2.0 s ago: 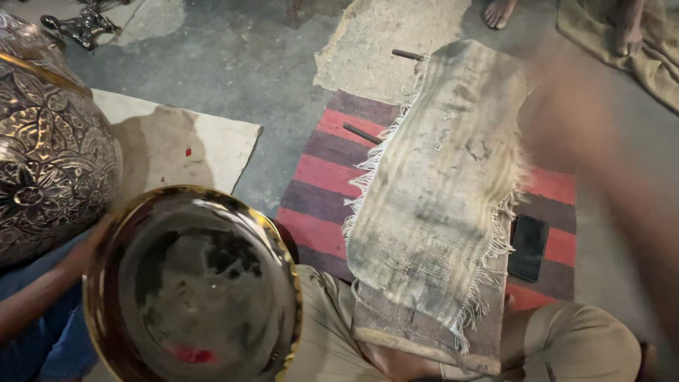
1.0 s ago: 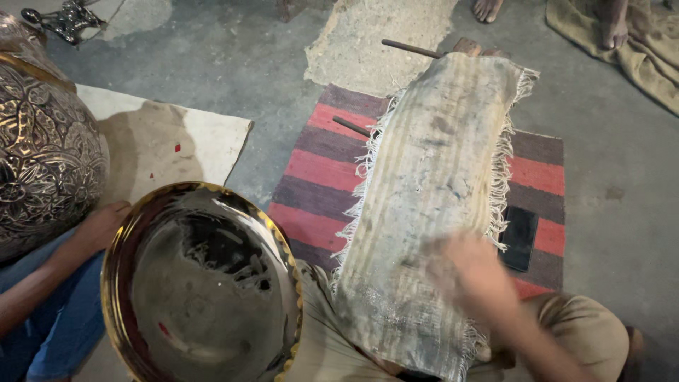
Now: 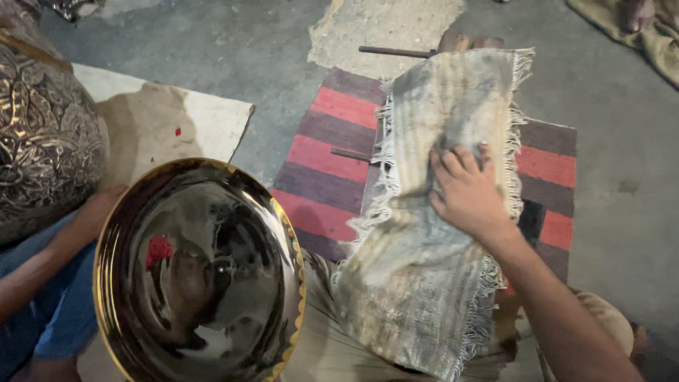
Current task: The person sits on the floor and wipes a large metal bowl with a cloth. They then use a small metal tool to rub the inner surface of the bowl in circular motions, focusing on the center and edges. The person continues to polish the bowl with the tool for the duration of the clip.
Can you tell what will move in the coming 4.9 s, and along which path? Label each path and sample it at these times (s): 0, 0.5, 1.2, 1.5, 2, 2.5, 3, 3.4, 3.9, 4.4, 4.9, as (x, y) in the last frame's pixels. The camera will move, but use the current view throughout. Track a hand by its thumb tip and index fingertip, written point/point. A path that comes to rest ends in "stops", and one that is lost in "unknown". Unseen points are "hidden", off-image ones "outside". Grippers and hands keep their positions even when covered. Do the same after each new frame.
large black metal bowl with gold rim: (199, 276) (208, 269) (428, 226) (435, 232) (428, 244) (587, 201) (547, 218) (435, 225) (433, 228) stops
beige fringed cloth: (437, 207) (430, 213) (470, 112) (470, 112) (470, 112) (414, 200) (398, 201) (448, 113) stops
left hand: (160, 201)/(167, 186) (171, 195)/(169, 174) (305, 255)/(344, 246) (338, 221)/(350, 217) (329, 229)/(333, 226) (417, 349)/(416, 318) (455, 356)/(454, 338) (369, 316)/(367, 296) (369, 140)/(375, 126) (359, 175)/(368, 161) (322, 189)/(323, 170)
right hand: (433, 194)/(436, 152) (400, 189)/(421, 141) (524, 247)/(520, 228) (519, 249)/(515, 243) (510, 250)/(500, 254) outside/(670, 270) (653, 265)/(639, 269) (524, 245)/(520, 242) (517, 244)/(506, 239) (515, 246)/(504, 239) (514, 255)/(512, 238)

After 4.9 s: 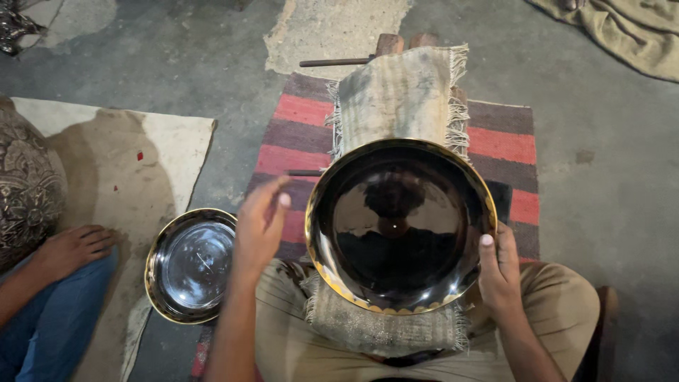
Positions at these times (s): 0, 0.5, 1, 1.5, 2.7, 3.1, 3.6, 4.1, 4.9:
large black metal bowl with gold rim: (401, 226) (403, 231) (398, 285) stops
dark metal divider compass tool: (518, 343) (518, 343) (518, 343) (518, 343) (517, 342) (507, 334) (497, 341) (435, 329) (463, 314)
left hand: (290, 196)/(289, 177) (311, 229)/(312, 225) (307, 272)/(314, 277) (279, 291)/(272, 266) (414, 335)/(403, 291) (419, 316)/(420, 305) (423, 341)/(422, 333) (453, 374)/(443, 356) (419, 293)/(384, 254)
right hand: (486, 236)/(482, 220) (488, 236)/(482, 227) (486, 274)/(480, 273) (528, 324)/(540, 308) (533, 324)/(549, 283) (502, 328)/(541, 278) (469, 355)/(522, 277) (469, 359)/(462, 326) (468, 327)/(496, 268)

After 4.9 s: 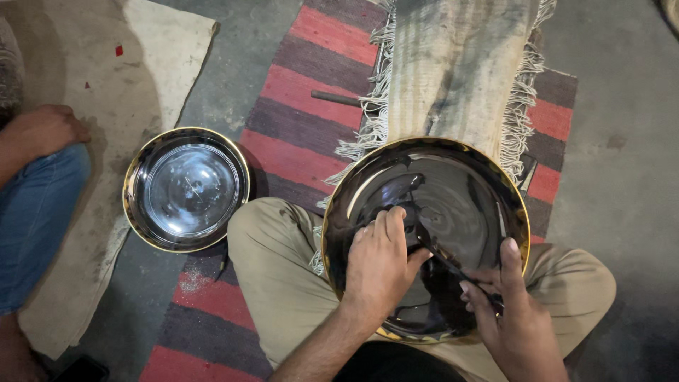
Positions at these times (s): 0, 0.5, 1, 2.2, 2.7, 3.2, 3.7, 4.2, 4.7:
dark metal divider compass tool: (472, 281) (467, 279) (419, 193) (458, 297) (471, 302) (468, 290) (459, 288) (480, 304) (472, 279)
left hand: (428, 255)/(400, 210) (429, 254)/(400, 211) (380, 230)/(348, 198) (469, 364)/(453, 248) (488, 372)/(492, 261) (495, 375)/(481, 283) (475, 372)/(464, 295) (459, 353)/(450, 242) (423, 256)/(401, 219)
right hand: (470, 294)/(518, 241) (464, 291)/(500, 236) (443, 230)/(443, 197) (425, 322)/(452, 255) (444, 299)/(458, 246) (439, 315)/(456, 254) (440, 315)/(456, 267) (445, 328)/(471, 268) (469, 296)/(504, 241)

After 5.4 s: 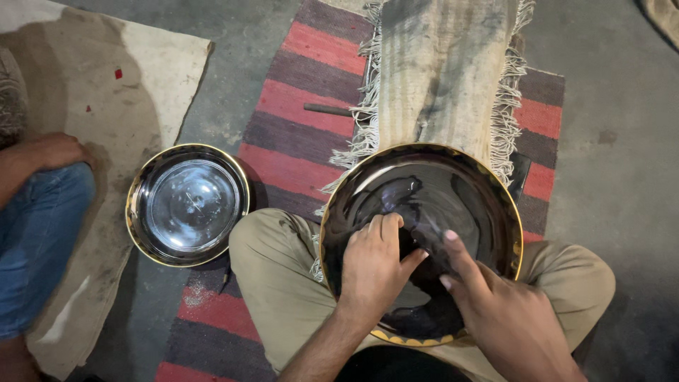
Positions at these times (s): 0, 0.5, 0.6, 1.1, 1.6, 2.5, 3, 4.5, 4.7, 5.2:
dark metal divider compass tool: (437, 255) (376, 201) (369, 196) (549, 291) (451, 309) (439, 293) (439, 293) (434, 250) (405, 226) (369, 217)
left hand: (423, 255)/(399, 223) (373, 235)/(351, 212) (351, 224)/(325, 201) (454, 339)/(434, 233) (466, 373)/(454, 247) (467, 354)/(440, 287) (473, 356)/(444, 280) (419, 257)/(392, 217) (415, 260)/(394, 219) (318, 229)/(306, 208)
right hand: (450, 292)/(453, 228) (417, 239)/(379, 191) (412, 233)/(374, 190) (544, 277)/(538, 244) (456, 272)/(437, 256) (415, 330)/(444, 253) (413, 325)/(441, 256) (440, 291)/(448, 230) (422, 270)/(420, 216) (393, 245)/(391, 227)

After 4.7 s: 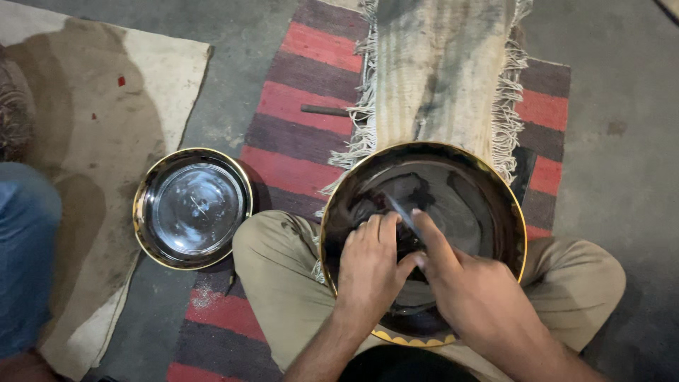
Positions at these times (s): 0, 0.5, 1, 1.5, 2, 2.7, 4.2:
large black metal bowl with gold rim: (423, 243) (423, 243) (427, 243) (428, 243) (433, 242) stops
dark metal divider compass tool: (407, 225) (370, 217) (362, 219) (356, 243) (358, 264) (354, 271) (356, 270)
left hand: (418, 259)/(396, 218) (319, 230)/(307, 210) (333, 230)/(333, 209) (330, 226)/(333, 208) (332, 221)/(335, 205) (345, 189)/(342, 186) (381, 162)/(365, 147)
right hand: (425, 269)/(422, 214) (395, 244)/(393, 226) (397, 249)/(391, 231) (404, 279)/(374, 239) (409, 298)/(376, 258) (409, 302)/(375, 268) (407, 295)/(381, 266)

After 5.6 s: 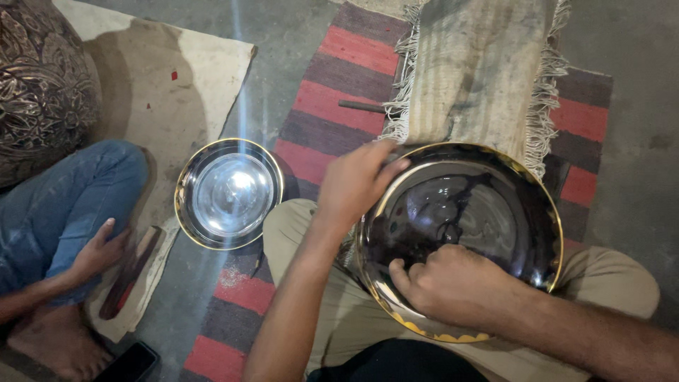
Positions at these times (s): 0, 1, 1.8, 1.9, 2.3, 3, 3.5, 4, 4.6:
left hand: (401, 165)/(390, 150) (414, 158)/(404, 147) (422, 150)/(407, 149) (425, 149)/(414, 143) (367, 204)/(361, 198) (422, 155)/(416, 144) (385, 176)/(382, 163) (413, 160)/(409, 144) (408, 161)/(403, 156)

